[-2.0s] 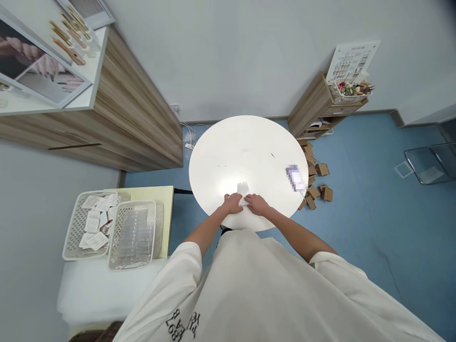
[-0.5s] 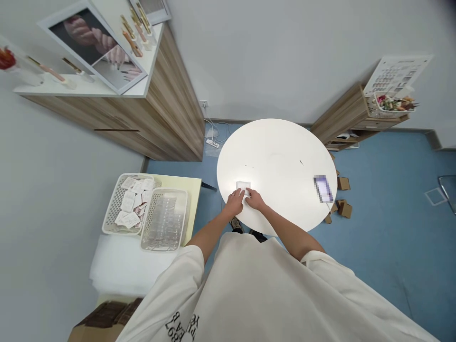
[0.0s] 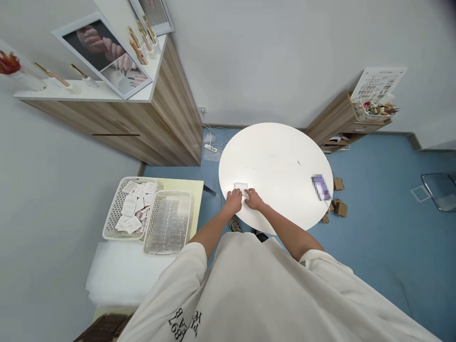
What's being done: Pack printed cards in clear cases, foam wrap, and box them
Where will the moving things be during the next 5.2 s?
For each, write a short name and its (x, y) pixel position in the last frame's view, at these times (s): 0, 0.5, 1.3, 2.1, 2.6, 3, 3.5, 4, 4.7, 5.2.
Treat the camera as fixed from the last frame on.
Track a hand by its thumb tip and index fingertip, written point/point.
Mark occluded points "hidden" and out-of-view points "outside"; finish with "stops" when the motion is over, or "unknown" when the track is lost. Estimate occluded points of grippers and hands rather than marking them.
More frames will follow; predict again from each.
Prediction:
brown cardboard mailer box: hidden outside outside (127, 322) (128, 316) (121, 324) (105, 334) (130, 276) (257, 194) (274, 185)
left hand: (238, 201)/(243, 192) (244, 212)/(248, 200) (227, 277)/(222, 262) outside outside outside outside outside (270, 238)/(267, 224) (277, 209)/(276, 202)
right hand: (247, 201)/(245, 190) (259, 209)/(255, 201) (237, 259)/(230, 251) outside outside outside outside (148, 332)/(126, 329) (291, 220)/(283, 208) (298, 207)/(293, 200)

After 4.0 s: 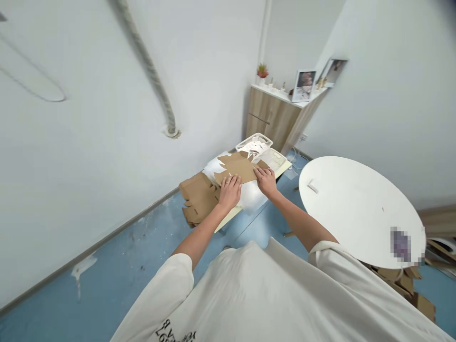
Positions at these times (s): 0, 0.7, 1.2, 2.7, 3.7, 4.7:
brown cardboard mailer box: (239, 168) (332, 193) (345, 204) (338, 207) stops
left hand: (240, 187)/(243, 177) (342, 204)/(342, 198) (350, 206)/(350, 204) (343, 208)/(350, 205) unknown
right hand: (259, 178)/(254, 169) (364, 211)/(361, 201) (370, 221)/(366, 216) (372, 203)/(365, 204) (352, 214)/(359, 204) (353, 214)/(360, 204)

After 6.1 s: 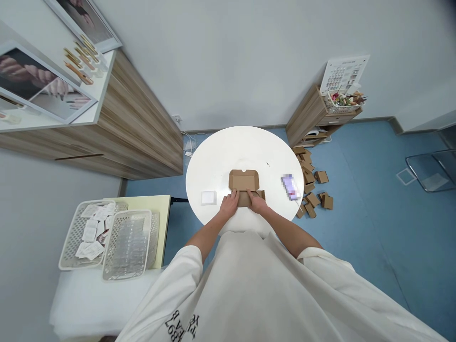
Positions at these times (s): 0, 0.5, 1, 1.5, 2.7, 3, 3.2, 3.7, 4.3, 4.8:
white foam-wrapped case: (208, 198) (208, 198) (208, 198) (208, 198) (208, 198) (208, 198) (209, 198) (209, 197) (241, 198) (244, 198)
left hand: (235, 206)/(239, 193) (235, 207)/(240, 195) (235, 207)/(240, 195) (236, 207)/(240, 195) (235, 208)/(239, 197) (229, 204)/(232, 195) (211, 197)/(207, 191) (211, 200)/(204, 197) (239, 199)/(235, 196) (241, 199)/(238, 196)
right hand: (250, 206)/(248, 189) (263, 207)/(263, 193) (260, 202)/(258, 191) (251, 203)/(253, 197) (252, 206)/(252, 189) stops

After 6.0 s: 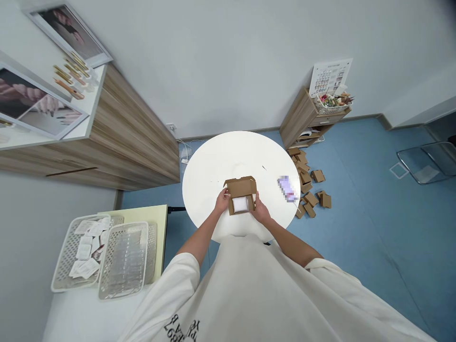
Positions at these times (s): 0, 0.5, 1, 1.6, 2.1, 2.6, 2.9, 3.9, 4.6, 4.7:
brown cardboard mailer box: (241, 196) (240, 201) (240, 205) (240, 209) (239, 203) (240, 198) (240, 199) (239, 198) (237, 203) (237, 207)
left hand: (230, 195)/(229, 189) (228, 202)/(227, 193) (224, 203)/(227, 200) (229, 213)/(231, 204) (233, 209)/(227, 197) (228, 200)/(227, 195) (228, 201)/(228, 195) (229, 212)/(227, 196) (227, 210)/(226, 206) (226, 213)/(224, 207)
right hand: (252, 210)/(257, 193) (254, 208)/(252, 199) (257, 200)/(251, 204) (253, 212)/(253, 209) (250, 204)/(252, 200) (253, 200)/(251, 193) (253, 201)/(251, 193) (249, 207)/(251, 193) (251, 205)/(250, 207) (251, 208)/(250, 207)

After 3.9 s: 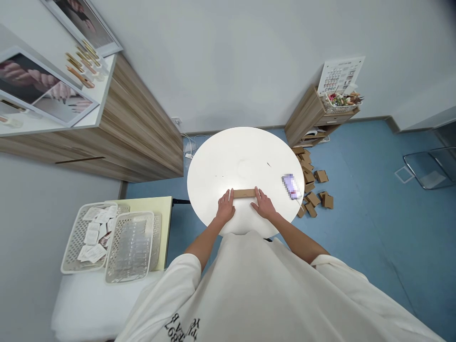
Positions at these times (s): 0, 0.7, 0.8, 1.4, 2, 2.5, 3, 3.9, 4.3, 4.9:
brown cardboard mailer box: (244, 194) (241, 199) (241, 202) (240, 203) (278, 200) (345, 184) hidden hidden hidden hidden
left hand: (233, 207)/(232, 191) (231, 205)/(230, 201) (230, 208)/(228, 202) (235, 212)/(235, 205) (271, 211)/(268, 200) (327, 198)/(323, 183) (318, 201)/(312, 189) (276, 215)/(271, 203) (231, 235)/(228, 223) (181, 257)/(179, 248)
right hand: (253, 203)/(256, 189) (255, 200)/(253, 202) (255, 204)/(254, 203) (250, 210)/(249, 206) (291, 209)/(291, 200) (354, 201)/(358, 192) (338, 205)/(333, 200) (298, 211)/(294, 206) (254, 230)/(251, 223) (203, 240)/(200, 235)

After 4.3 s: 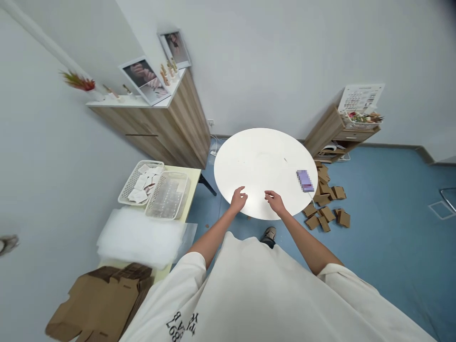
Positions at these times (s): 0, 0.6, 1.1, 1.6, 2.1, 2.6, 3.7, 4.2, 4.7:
clear plastic hinged case: hidden hidden hidden (171, 193) (171, 191) (170, 183) (262, 188) (262, 188) (260, 184)
left hand: (246, 195)/(245, 187) (205, 203)/(205, 197) (178, 205)/(179, 199) (166, 202)/(169, 192) (168, 200)/(170, 190) (165, 187)/(166, 180) (258, 192)/(259, 191) (255, 196)/(255, 190) (256, 187)/(255, 183)
right hand: (267, 195)/(264, 193) (224, 193)/(222, 192) (199, 195)/(197, 194) (175, 192)/(175, 191) (174, 193)/(177, 191) (176, 181)/(178, 181) (268, 190)/(267, 186) (270, 194)/(267, 190) (267, 186)/(265, 184)

